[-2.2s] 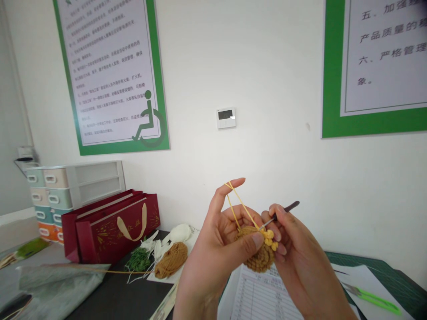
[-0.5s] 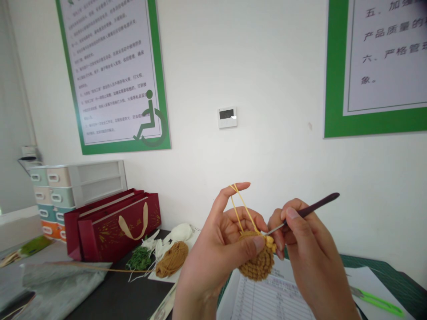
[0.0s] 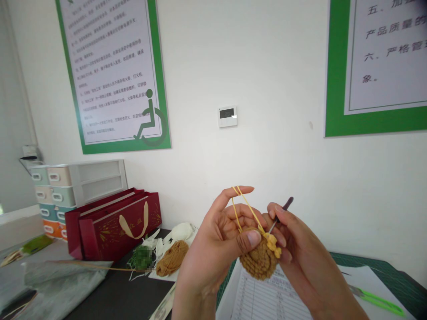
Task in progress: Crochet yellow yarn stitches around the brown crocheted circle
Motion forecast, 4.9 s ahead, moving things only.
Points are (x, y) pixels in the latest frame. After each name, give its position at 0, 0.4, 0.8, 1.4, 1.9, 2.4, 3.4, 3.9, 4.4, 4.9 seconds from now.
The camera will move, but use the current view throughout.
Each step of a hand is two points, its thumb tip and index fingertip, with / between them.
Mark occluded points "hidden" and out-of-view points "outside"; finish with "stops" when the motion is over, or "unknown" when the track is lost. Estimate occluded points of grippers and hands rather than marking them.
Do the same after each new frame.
dark-handled crochet hook: (280, 214) (275, 215) (290, 221) (309, 237) (321, 256) (321, 245) (311, 225) (311, 256) (303, 266) (322, 232)
brown crocheted circle: (260, 257) (259, 252) (264, 248) (256, 236) (260, 236) (270, 247) (270, 241) (259, 238) (269, 251) (280, 261)
yellow working yarn: (249, 206) (244, 203) (231, 201) (229, 201) (230, 203) (235, 201) (231, 196) (232, 199) (252, 204) (250, 208)
left hand: (268, 236)/(252, 191) (271, 237)/(241, 181) (275, 246)/(213, 171) (278, 246)/(214, 167) (277, 248)/(217, 168) (281, 247)/(218, 171) (268, 222)/(212, 172) (254, 212)/(219, 178) (273, 234)/(246, 190) (270, 239)/(242, 181)
right hand: (272, 205)/(278, 236) (268, 207)/(272, 232) (278, 217)/(272, 230) (285, 241)/(277, 243) (287, 266)/(287, 257) (288, 238)/(289, 236) (279, 219)/(280, 220) (269, 231)/(268, 228) (279, 237)/(280, 242) (301, 233)/(301, 233)

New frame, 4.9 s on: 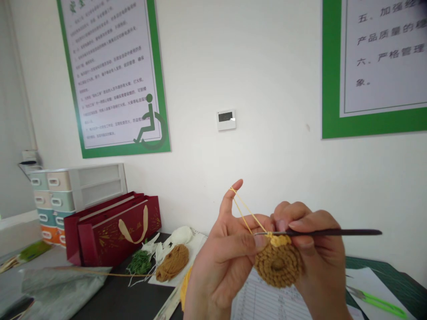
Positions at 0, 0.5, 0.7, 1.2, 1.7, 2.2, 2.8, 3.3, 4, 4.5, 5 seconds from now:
dark-handled crochet hook: (318, 233) (318, 221) (310, 221) (299, 267) (318, 271) (317, 271) (326, 226) (302, 269) (316, 232) (325, 232) (295, 221)
brown crocheted circle: (278, 262) (277, 271) (278, 270) (267, 254) (270, 260) (271, 263) (273, 274) (268, 264) (270, 268) (266, 263) (260, 244)
yellow working yarn: (249, 211) (250, 213) (245, 213) (245, 205) (245, 207) (254, 213) (257, 218) (253, 209) (252, 214) (257, 213) (247, 204)
left hand: (268, 240)/(241, 184) (269, 249)/(241, 182) (269, 247)/(235, 179) (272, 234)/(237, 186) (285, 245)/(236, 185) (281, 249)/(253, 199) (274, 255)/(258, 197) (277, 238)/(249, 195) (271, 243)/(252, 194) (266, 237)/(263, 203) (266, 227)/(245, 190)
right hand: (297, 235)/(297, 235) (315, 226)/(306, 231) (307, 221)/(298, 231) (282, 241)/(274, 249) (287, 249)/(293, 249) (288, 247)/(286, 251) (320, 225)/(315, 233) (279, 242)/(271, 252) (287, 227)/(290, 231) (299, 228)/(295, 226) (269, 214)/(273, 221)

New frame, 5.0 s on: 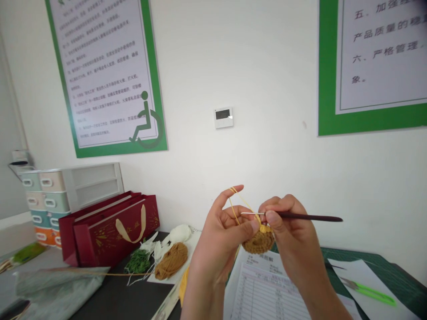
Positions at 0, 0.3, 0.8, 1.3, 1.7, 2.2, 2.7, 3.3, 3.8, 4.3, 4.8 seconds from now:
dark-handled crochet hook: (292, 216) (310, 248) (287, 209) (317, 234) (289, 208) (307, 230) (283, 207) (318, 213) (289, 212) (298, 207) (297, 205)
brown crocheted circle: (258, 239) (263, 247) (258, 250) (266, 253) (260, 247) (263, 245) (251, 237) (260, 252) (259, 237) (268, 241) (272, 242)
yellow working yarn: (245, 201) (256, 206) (251, 207) (262, 212) (253, 208) (260, 205) (247, 202) (263, 209) (255, 206) (245, 204) (243, 194)
left hand: (264, 222)/(242, 187) (270, 229)/(261, 202) (260, 229)/(256, 198) (269, 234)/(267, 204) (264, 230)/(259, 196) (271, 228)/(268, 200) (257, 222)/(256, 192) (263, 230)/(271, 204) (272, 229)/(265, 201) (255, 208)/(252, 213) (250, 202)/(233, 176)
right hand: (267, 210)/(270, 216) (273, 225)/(278, 225) (277, 201)/(275, 221) (289, 224)/(290, 223) (278, 202)/(280, 218) (275, 218)/(277, 218) (272, 199)/(274, 215) (302, 210)/(297, 210) (265, 210)/(271, 212) (274, 204)/(278, 204) (277, 202)/(282, 205)

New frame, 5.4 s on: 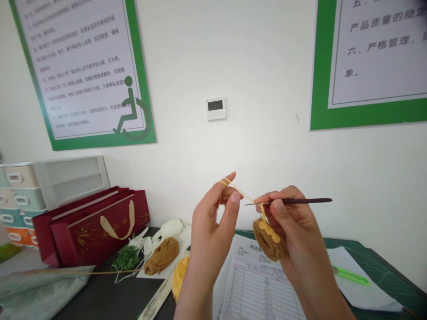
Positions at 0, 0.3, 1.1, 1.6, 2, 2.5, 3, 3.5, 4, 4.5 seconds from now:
dark-handled crochet hook: (289, 202) (296, 209) (295, 206) (294, 206) (294, 206) (293, 205) (291, 204) (289, 204) (291, 198) (313, 201)
brown crocheted circle: (269, 239) (258, 246) (251, 243) (249, 245) (246, 247) (247, 251) (253, 251) (249, 251) (247, 254) (249, 260)
yellow working yarn: (239, 190) (239, 191) (240, 195) (240, 195) (239, 195) (239, 195) (238, 194) (239, 194) (238, 198) (240, 199)
left hand: (239, 196)/(242, 184) (262, 212)/(238, 178) (266, 212)/(240, 182) (264, 210)/(240, 182) (261, 209)/(239, 181) (263, 209)/(240, 181) (263, 211)/(239, 180) (261, 212)/(238, 182) (262, 215)/(240, 184) (263, 220)/(242, 188)
right hand: (271, 198)/(276, 204) (267, 204)/(274, 204) (271, 201)/(274, 202) (270, 200)/(273, 203) (267, 201)/(271, 205) (265, 201)/(269, 205) (267, 201)/(270, 206) (268, 200)/(270, 208) (277, 198)/(275, 203) (288, 206)/(288, 206)

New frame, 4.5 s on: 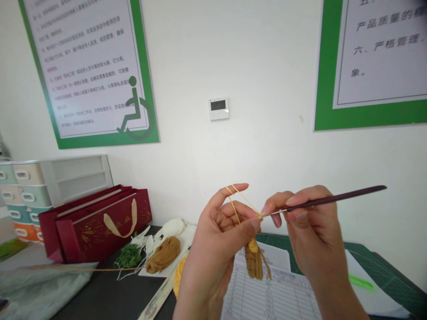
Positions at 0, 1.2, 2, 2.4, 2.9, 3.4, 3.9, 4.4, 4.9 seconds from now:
dark-handled crochet hook: (320, 201) (337, 236) (336, 243) (335, 233) (294, 241) (327, 213) (285, 204) (329, 231) (291, 207)
brown crocheted circle: (254, 260) (254, 258) (258, 255) (258, 256) (261, 252) (249, 246) (253, 249) (261, 265) (251, 252)
yellow working yarn: (244, 198) (242, 198) (241, 196) (241, 197) (241, 195) (239, 194) (242, 197) (257, 203) (247, 199)
left hand: (268, 220)/(246, 187) (261, 215)/(244, 187) (263, 215)/(242, 186) (262, 215)/(241, 186) (268, 211)/(242, 185) (261, 209)/(239, 182) (266, 213)/(250, 190) (277, 225)/(266, 193) (268, 215)/(255, 192)
right hand: (293, 206)/(294, 206) (286, 220)/(289, 219) (284, 223)/(286, 223) (286, 221)/(291, 218) (264, 224)/(271, 230) (291, 208)/(288, 209) (273, 197)/(275, 216) (289, 221)/(293, 218) (272, 206)/(273, 207)

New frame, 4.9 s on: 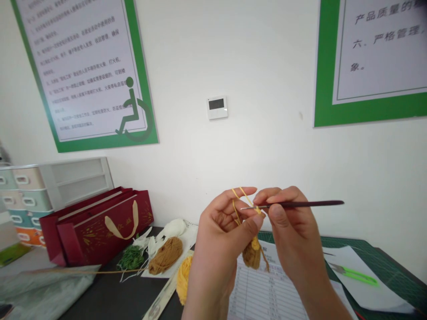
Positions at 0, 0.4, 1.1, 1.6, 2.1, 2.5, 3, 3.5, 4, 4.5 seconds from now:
dark-handled crochet hook: (292, 205) (299, 197) (332, 217) (320, 230) (333, 224) (289, 201) (314, 215) (284, 201) (301, 195) (329, 203)
brown crocheted circle: (252, 252) (253, 244) (250, 244) (259, 246) (247, 241) (254, 241) (257, 252) (248, 249) (261, 246) (257, 244)
left hand: (269, 214)/(255, 191) (264, 211)/(253, 191) (258, 210)/(249, 193) (263, 212)/(250, 190) (255, 204)/(241, 183) (264, 207)/(251, 190) (266, 217)/(262, 191) (267, 214)/(258, 197) (268, 214)/(260, 198) (263, 214)/(255, 201)
right hand: (273, 204)/(274, 205) (282, 198)/(281, 199) (284, 213)/(287, 211) (272, 216)/(277, 216) (277, 211)/(278, 210) (271, 194)/(273, 210) (288, 212)/(291, 208) (275, 199)/(269, 209) (285, 198)/(285, 199) (293, 207)/(293, 205)

